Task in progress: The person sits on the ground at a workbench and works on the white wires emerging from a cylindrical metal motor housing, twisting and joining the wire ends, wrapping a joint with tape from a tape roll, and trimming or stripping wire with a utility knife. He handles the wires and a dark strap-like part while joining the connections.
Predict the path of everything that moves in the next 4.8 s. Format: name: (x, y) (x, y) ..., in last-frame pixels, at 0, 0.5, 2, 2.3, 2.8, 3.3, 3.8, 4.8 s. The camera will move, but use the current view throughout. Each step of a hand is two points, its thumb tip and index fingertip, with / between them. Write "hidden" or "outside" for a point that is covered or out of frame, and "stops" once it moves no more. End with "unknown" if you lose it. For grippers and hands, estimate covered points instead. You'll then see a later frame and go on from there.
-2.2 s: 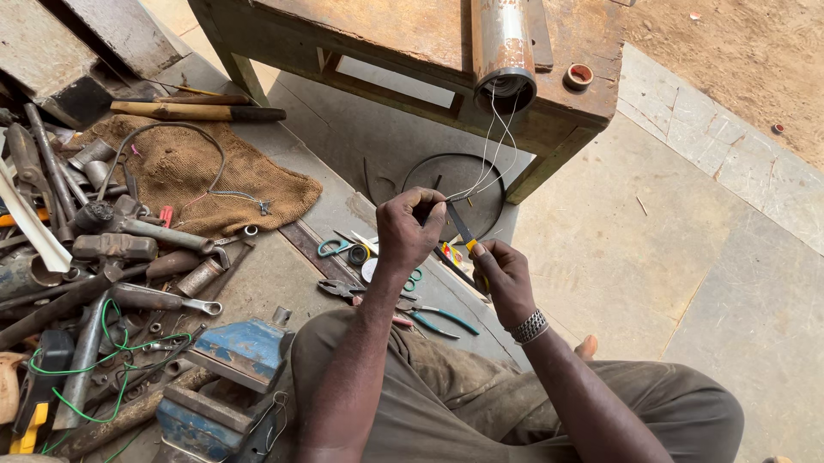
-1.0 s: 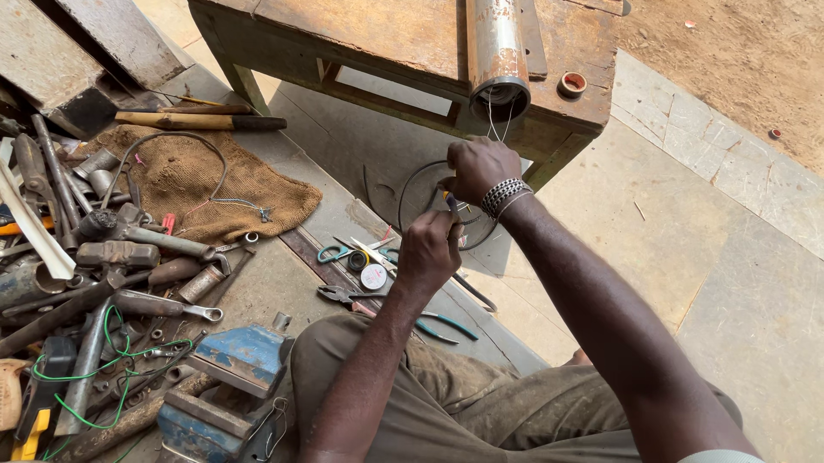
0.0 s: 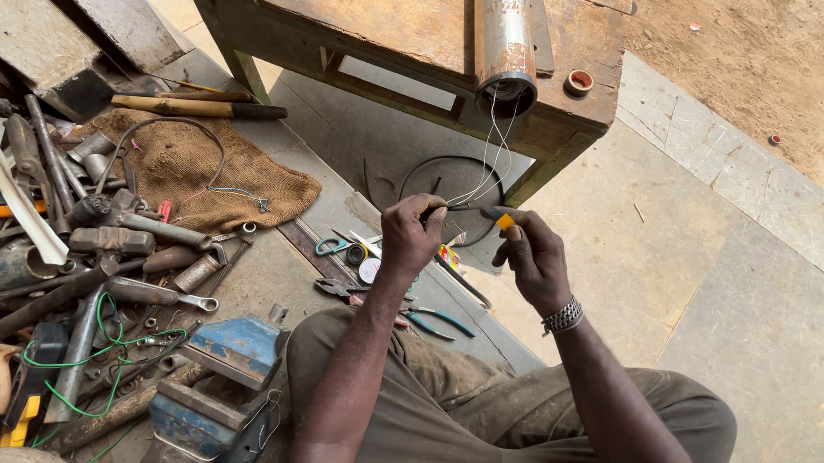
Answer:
black tape strip with yellow backing: (502, 221) (441, 177) (497, 203) (457, 221) (479, 201) (506, 203) (484, 241) (459, 220)
left hand: (443, 206)/(441, 205) (454, 218)/(447, 214) (447, 210)/(447, 210) (447, 211)/(450, 210) (463, 216)/(457, 215) (456, 207)/(452, 208) (446, 208)/(444, 206) (448, 213)/(450, 209)
right hand: (511, 229)/(498, 223) (482, 178)/(472, 172) (503, 187)/(494, 189) (461, 216)/(456, 223) (493, 209)/(486, 207) (498, 186)/(497, 187) (499, 251)/(495, 266) (448, 219)/(448, 201)

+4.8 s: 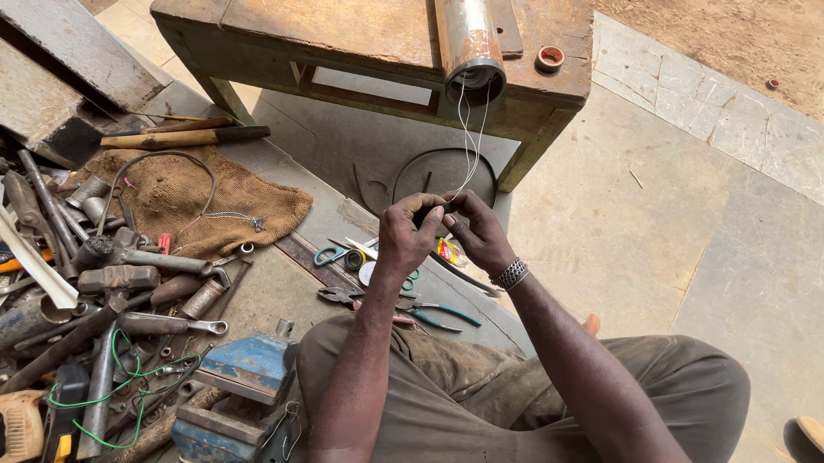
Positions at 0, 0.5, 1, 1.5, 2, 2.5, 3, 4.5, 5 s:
black tape strip with yellow backing: (451, 212) (461, 199) (412, 176) (459, 216) (429, 200) (441, 216) (438, 184) (407, 354) hidden
left hand: (440, 207)/(441, 202) (431, 203)/(430, 200) (433, 202)/(427, 202) (419, 196)/(419, 192) (437, 205)/(431, 199) (435, 200)/(439, 198) (438, 201)/(429, 202) (436, 192)/(436, 195) (423, 194)/(426, 196)
right hand: (439, 213)/(438, 195) (481, 204)/(469, 208) (457, 166)/(457, 170) (472, 217)/(471, 232) (428, 174)/(435, 185) (443, 213)/(439, 208) (459, 183)/(450, 182) (419, 334)/(417, 332) (469, 246)/(468, 260)

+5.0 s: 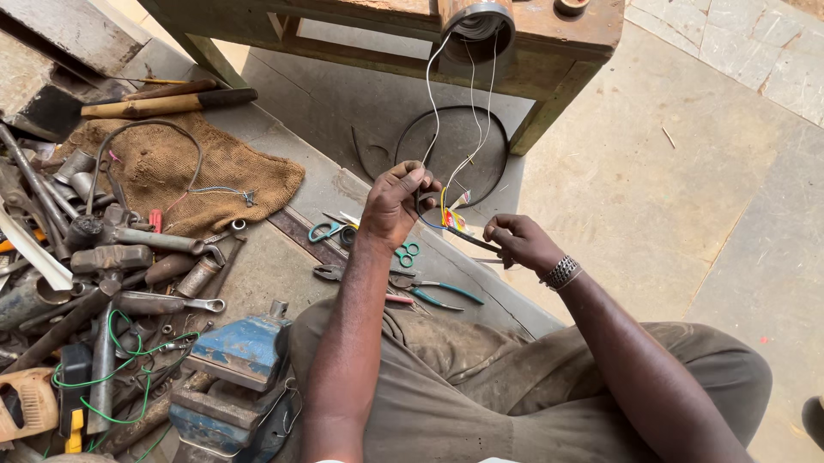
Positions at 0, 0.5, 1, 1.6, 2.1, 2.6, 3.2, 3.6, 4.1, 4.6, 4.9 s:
black tape strip with yellow backing: hidden hidden hidden (485, 276) (489, 285) (486, 265) (463, 284) (448, 296) stops
black tape roll with red core: (572, 4) (572, 4) (572, 4) (572, 4) (572, 4) (572, 4) (568, 6) (566, 7) (563, 9) (433, 213) (399, 190)
white motor wires: (463, 122) (438, 125) (424, 119) (418, 119) (447, 123) (449, 120) (462, 116) (472, 119) (480, 123) (450, 120) (416, 112)
flat black power cable: (476, 242) (437, 265) (436, 261) (441, 248) (453, 252) (458, 240) (452, 242) (467, 239) (489, 254) stops
left hand: (422, 165)/(426, 168) (395, 166)/(399, 167) (416, 188)/(383, 162) (417, 183)/(406, 178) (436, 207)/(421, 182) (439, 201)/(436, 195) (439, 191)/(436, 162) (434, 190)/(439, 172) (451, 204)/(450, 191) (432, 201)/(424, 181) (400, 195)/(396, 186)
right hand: (473, 221)/(473, 235) (433, 255)/(436, 272) (436, 252)/(437, 267) (443, 235)/(443, 251) (449, 252)/(451, 265) (454, 222)/(452, 238) (438, 250)/(436, 246) (463, 220)/(449, 211) (537, 18)/outside (439, 229)/(437, 232) (405, 198)/(401, 198)

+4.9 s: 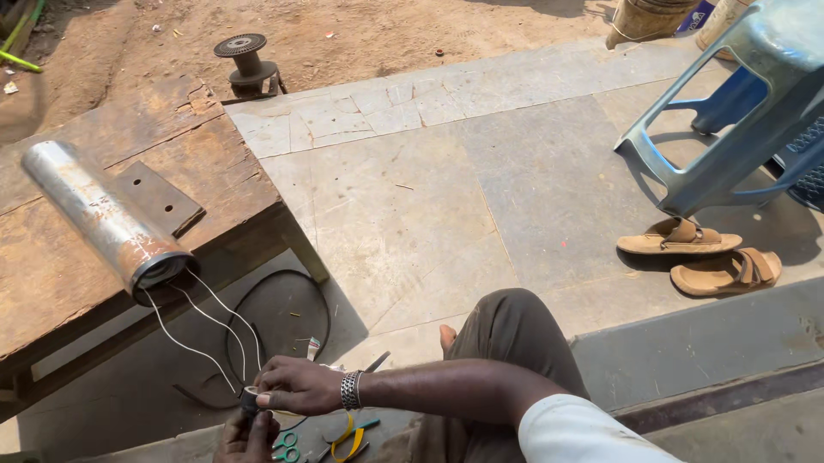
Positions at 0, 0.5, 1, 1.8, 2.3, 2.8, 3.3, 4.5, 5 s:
black tape roll with red core: (250, 400) (255, 387) (269, 366) (281, 375) (295, 378) (279, 293) (308, 242) (290, 354) (300, 350)
white motor wires: (219, 328) (221, 326) (250, 297) (252, 296) (255, 288) (259, 279) (248, 275) (264, 271) (261, 273)
flat black power cable: (376, 363) (376, 363) (376, 363) (376, 363) (376, 363) (373, 350) (347, 346) (355, 356) (354, 355)
left hand: (263, 397)/(257, 392) (254, 409)/(236, 393) (287, 389)/(284, 385) (282, 378)/(271, 374) (282, 377)/(288, 376) (327, 347)/(315, 344) (273, 350)/(279, 338) (292, 346)/(281, 338) (297, 346)/(291, 338)
right hand: (257, 403)/(260, 402) (254, 385)/(246, 387) (287, 341)/(268, 353) (302, 372)/(297, 373) (318, 377)/(318, 369) (304, 259)/(279, 275) (325, 206)/(310, 226) (301, 352)/(295, 344) (312, 350)/(304, 341)

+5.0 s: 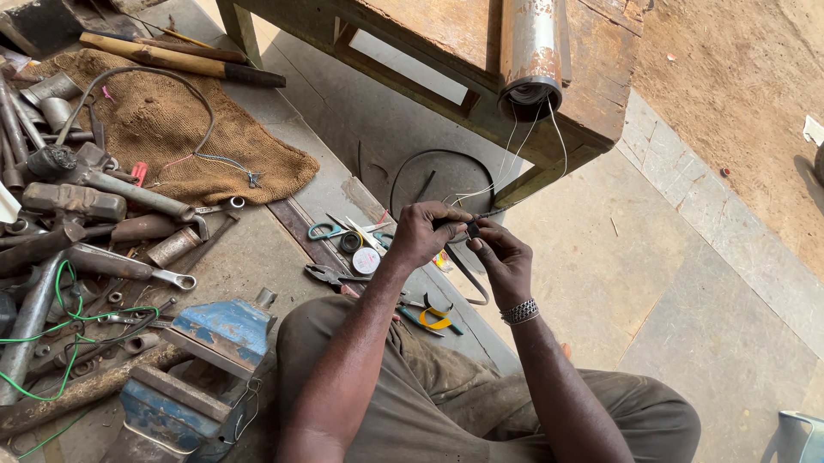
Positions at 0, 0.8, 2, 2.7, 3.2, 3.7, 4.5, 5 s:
black tape roll with red core: (472, 230) (471, 232) (477, 233) (479, 234) (480, 235) (468, 209) (479, 195) (470, 198)
white motor wires: (519, 159) (517, 159) (520, 162) (520, 154) (522, 159) (521, 153) (525, 144) (517, 149)
flat black power cable: (467, 273) (469, 275) (473, 277) (466, 283) stops
right hand: (471, 239)/(470, 227) (470, 244)/(472, 232) (476, 247)/(482, 231) (486, 200)/(519, 182) (477, 250)/(510, 234) (491, 197)/(519, 183) (474, 206)/(495, 180) (479, 226)/(477, 213)

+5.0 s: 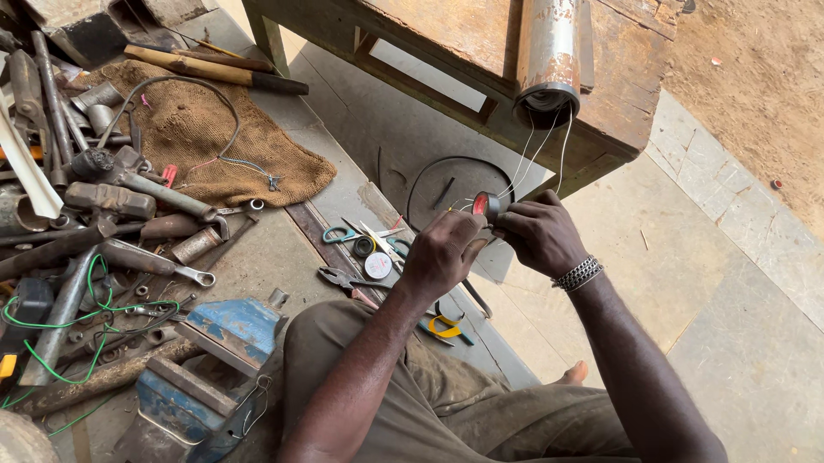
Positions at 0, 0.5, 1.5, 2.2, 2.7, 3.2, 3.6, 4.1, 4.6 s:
black tape roll with red core: (485, 206) (482, 255) (483, 217) (483, 233) (492, 194) (499, 229) (530, 211) (526, 210) (522, 209)
left hand: (483, 241)/(480, 222) (474, 234)/(478, 228) (478, 250)/(480, 235) (472, 227)/(476, 225) (477, 232)/(478, 232) (479, 218)/(476, 215) (497, 219)/(492, 214) (492, 216)/(484, 208) (493, 202)/(490, 194)
right hand: (493, 235)/(493, 222) (490, 241)/(491, 230) (494, 218)/(493, 198) (473, 254)/(484, 235) (489, 206)/(492, 179) (493, 265)/(511, 225) (505, 236)/(551, 198) (504, 186)/(499, 171) (491, 223)/(537, 193)

